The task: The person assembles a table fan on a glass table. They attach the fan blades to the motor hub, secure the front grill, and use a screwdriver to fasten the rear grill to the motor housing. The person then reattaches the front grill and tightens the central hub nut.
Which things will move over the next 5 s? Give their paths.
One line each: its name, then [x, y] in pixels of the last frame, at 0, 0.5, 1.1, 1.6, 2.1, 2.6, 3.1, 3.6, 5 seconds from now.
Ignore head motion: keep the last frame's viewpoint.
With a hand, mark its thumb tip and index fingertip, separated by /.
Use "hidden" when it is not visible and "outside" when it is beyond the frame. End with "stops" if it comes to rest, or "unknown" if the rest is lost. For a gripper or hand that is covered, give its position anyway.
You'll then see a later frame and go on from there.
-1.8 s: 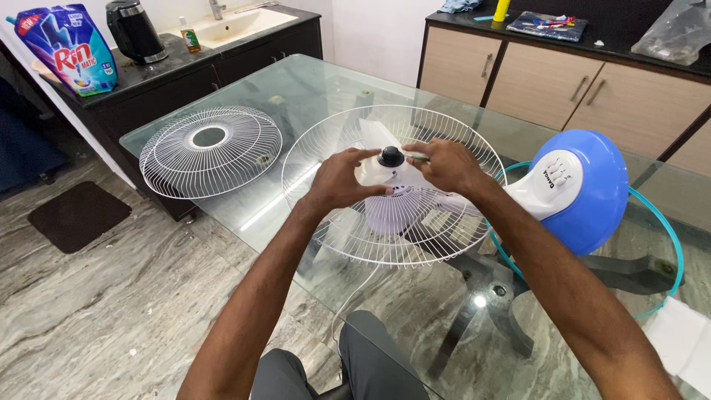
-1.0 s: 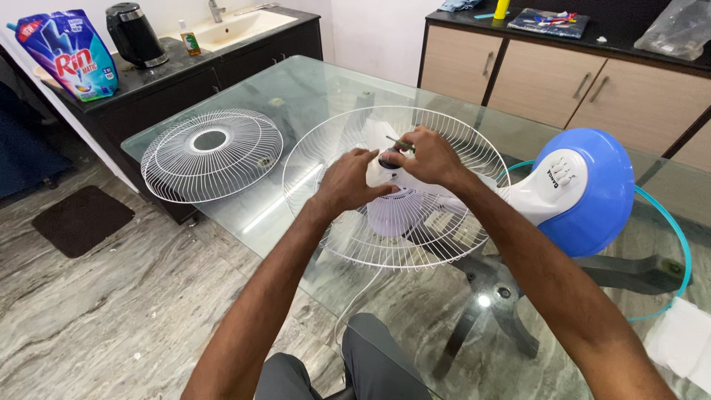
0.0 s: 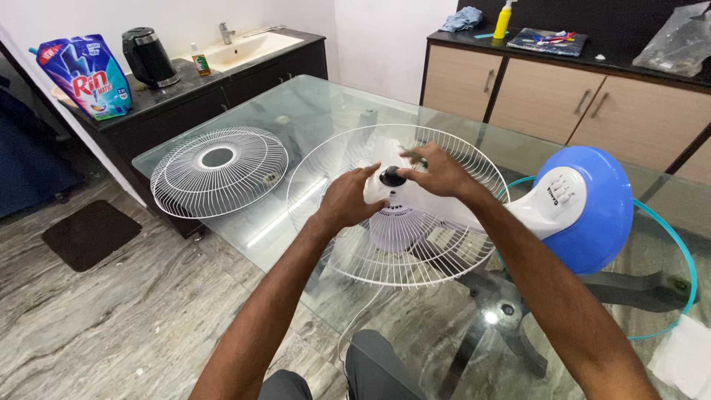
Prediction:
green-handled screwdriver: [418, 159] [438, 169] [438, 172] [440, 172] [441, 170] [434, 191] [439, 187] [449, 179] [457, 185]
left hand: [386, 205]/[377, 163] [383, 207]/[383, 177] [393, 185]/[395, 166] [395, 185]/[391, 171] [399, 181]/[391, 172] [390, 171]/[375, 157] [320, 168]/[312, 168] [332, 186]/[322, 183] [304, 187]/[301, 190]
right hand: [404, 178]/[406, 157] [423, 182]/[431, 178] [423, 186]/[431, 182] [424, 184]/[432, 181] [424, 183]/[432, 180] [420, 199]/[434, 192] [424, 188]/[438, 199] [444, 178]/[445, 156] [449, 184]/[441, 183]

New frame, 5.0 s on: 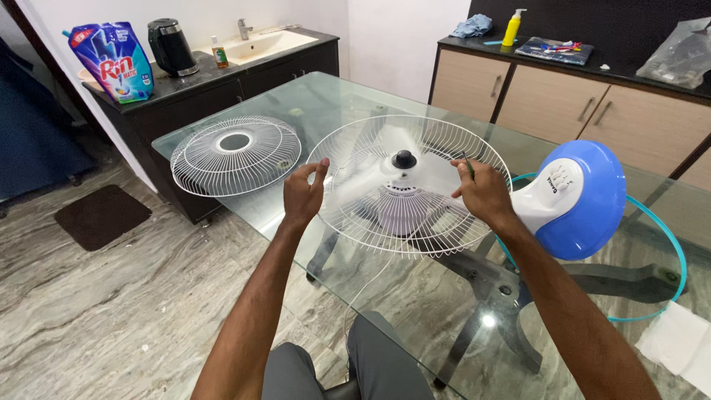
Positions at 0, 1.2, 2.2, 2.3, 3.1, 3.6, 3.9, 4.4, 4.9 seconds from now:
white wire front grill: [235, 154] [235, 154] [235, 154] [235, 154] [240, 152] [250, 166] [258, 184] [268, 197] [265, 193]
green-handled screwdriver: [469, 166] [394, 197] [382, 196] [383, 196] [394, 195] [391, 193] [385, 190] [377, 188] [387, 187]
left hand: [327, 161]/[323, 166] [259, 205]/[258, 210] [278, 203]/[263, 163] [277, 204]/[259, 166] [283, 189]/[257, 174] [293, 204]/[266, 193] [300, 217]/[284, 209] [316, 226]/[293, 218] [239, 224]/[236, 248]
right hand: [461, 164]/[453, 165] [383, 203]/[382, 187] [382, 203]/[376, 194] [382, 204]/[377, 195] [383, 200]/[380, 191] [385, 201]/[379, 191] [385, 193]/[377, 184] [384, 190]/[373, 185] [394, 188]/[384, 182]

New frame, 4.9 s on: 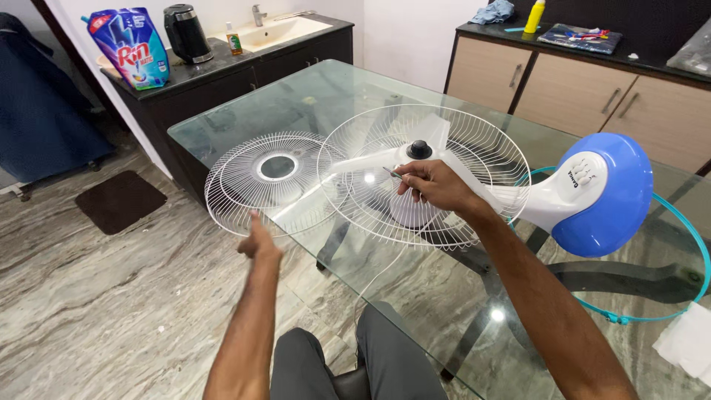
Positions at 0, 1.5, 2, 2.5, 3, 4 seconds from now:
white wire front grill: [277, 181] [220, 112] [318, 97] [401, 135] [418, 151] [424, 161]
green-handled screwdriver: [399, 177] [419, 173] [466, 152] [514, 143] [533, 161] [542, 178]
left hand: [251, 211]/[248, 234] [192, 151]/[206, 143] [266, 139]/[278, 133] [328, 145]/[324, 150] [344, 173]/[330, 182] [348, 180]/[323, 188]
right hand: [406, 178]/[396, 171] [419, 164]/[407, 161] [452, 146]/[455, 139] [488, 138]/[492, 156] [500, 161]/[509, 184] [509, 175]/[520, 203]

